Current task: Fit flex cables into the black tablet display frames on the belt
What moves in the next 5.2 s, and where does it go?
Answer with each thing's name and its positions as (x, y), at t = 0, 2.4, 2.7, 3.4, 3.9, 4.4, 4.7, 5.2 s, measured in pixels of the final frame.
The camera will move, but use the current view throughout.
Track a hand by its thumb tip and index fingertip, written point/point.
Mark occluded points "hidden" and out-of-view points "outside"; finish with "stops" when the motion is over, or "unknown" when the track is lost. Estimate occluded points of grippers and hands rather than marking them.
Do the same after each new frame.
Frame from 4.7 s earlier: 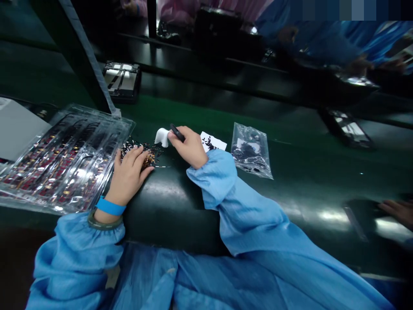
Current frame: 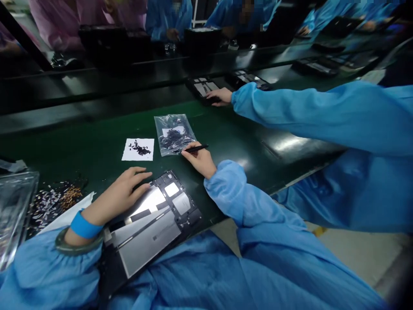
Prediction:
black tablet display frame: (150, 222) hidden (141, 235) stops
black tweezers: (195, 149) outside (31, 200) (135, 175) (146, 177) (126, 180) (67, 264) (82, 261)
thin black flex cable: hidden hidden hidden hidden hidden outside (55, 229) (61, 231)

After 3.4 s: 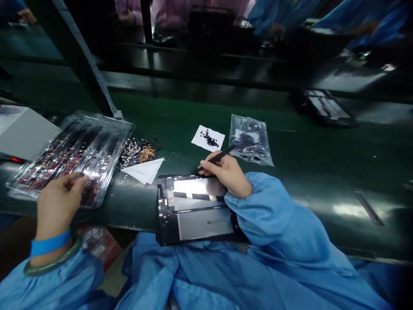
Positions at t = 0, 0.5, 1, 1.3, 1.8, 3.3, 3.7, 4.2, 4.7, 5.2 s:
black tweezers: (218, 157) (220, 163) (217, 158) (161, 200) (164, 204) (182, 192) (227, 173) (205, 193) (202, 193) (206, 194)
thin black flex cable: hidden hidden (76, 172) (152, 169) (152, 173) (170, 189) (215, 171) (208, 176) stops
left hand: (86, 178)/(82, 178) (87, 181)/(72, 177) (84, 177)/(81, 174) (155, 188)/(158, 184) (161, 196)/(160, 189) (145, 191)/(144, 195) (83, 234)/(70, 248) unknown
right hand: (196, 161)/(205, 162) (202, 167)/(208, 169) (204, 162)/(196, 160) (160, 192)/(152, 187) (162, 194)/(157, 187) (169, 187)/(171, 194) (219, 171)/(214, 168) (211, 185)/(206, 179) stops

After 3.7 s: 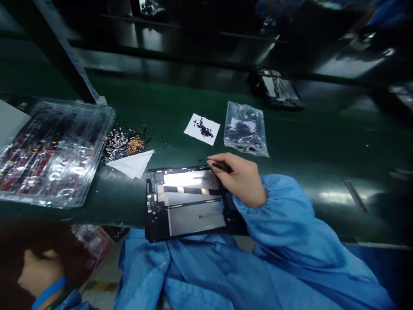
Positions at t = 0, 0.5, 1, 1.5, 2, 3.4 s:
black tweezers: (220, 165) (197, 186) (194, 186) (198, 188) (209, 190) (242, 192)
thin black flex cable: (208, 164) (200, 169) (196, 170) (198, 169) (201, 172) (205, 172)
right hand: (212, 163)/(207, 160) (203, 179)/(199, 172) (204, 178)/(199, 175) (204, 178)/(199, 173) (217, 179)/(207, 173) (242, 180)/(236, 171)

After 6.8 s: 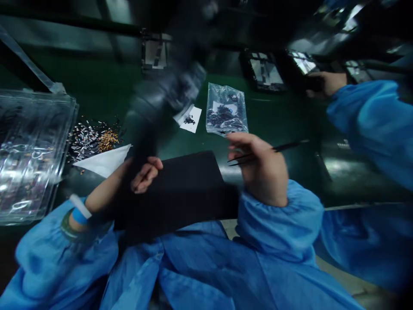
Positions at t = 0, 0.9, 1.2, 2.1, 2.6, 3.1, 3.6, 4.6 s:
black tweezers: (268, 152) (203, 152) (202, 153) (199, 156) (196, 159) (205, 152) (191, 160) (207, 150)
right hand: (251, 135)/(227, 142) (185, 154)/(188, 152) (183, 155)/(187, 153) (180, 160)/(184, 160) (179, 162)/(182, 162) (183, 155)/(190, 157) (182, 155)/(185, 166) (199, 142)/(197, 153)

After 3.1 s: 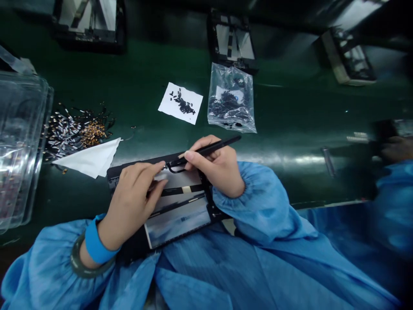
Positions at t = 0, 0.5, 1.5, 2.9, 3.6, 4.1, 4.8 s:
black tablet display frame: (170, 204) (171, 208) (171, 208) (174, 200) (169, 203) (173, 207) (72, 295)
black tweezers: (205, 151) (189, 161) (209, 148) (244, 172) (256, 159) (237, 162) (136, 147)
black foam sheet: (166, 201) (166, 201) (166, 201) (166, 201) (166, 201) (166, 201) (110, 265)
thin black flex cable: (174, 171) (173, 178) (176, 172) (180, 170) (177, 169) (183, 176) (60, 218)
left hand: (163, 181)/(167, 164) (174, 190)/(173, 188) (165, 179)/(167, 180) (167, 195)/(175, 195) (164, 195)/(173, 196) (170, 198)/(178, 200) (63, 264)/(65, 271)
right hand: (180, 155)/(187, 156) (178, 156)/(182, 167) (200, 139)/(197, 151) (224, 185)/(229, 183) (222, 176)/(228, 173) (213, 178)/(230, 174) (98, 210)/(109, 170)

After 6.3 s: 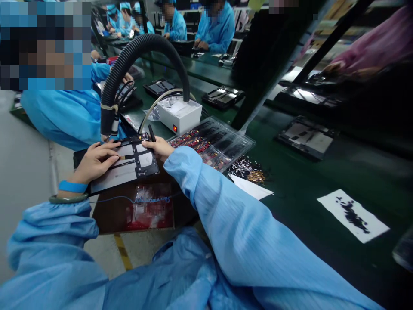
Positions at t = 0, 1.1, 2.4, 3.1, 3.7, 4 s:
black tablet display frame: (120, 163) (116, 166) (112, 169) (110, 170) (100, 171) (104, 172)
black tweezers: (152, 133) (149, 135) (150, 139) (146, 139) (128, 138) (136, 140)
left hand: (118, 156)/(117, 159) (121, 153)/(119, 155) (126, 145)/(125, 148) (120, 158)/(120, 159) (109, 160)/(110, 162) (115, 160)/(116, 163)
right hand: (141, 144)/(146, 143) (138, 145)/(142, 143) (138, 149)/(143, 147) (135, 149)/(136, 144) (124, 152)/(114, 141) (130, 154)/(120, 145)

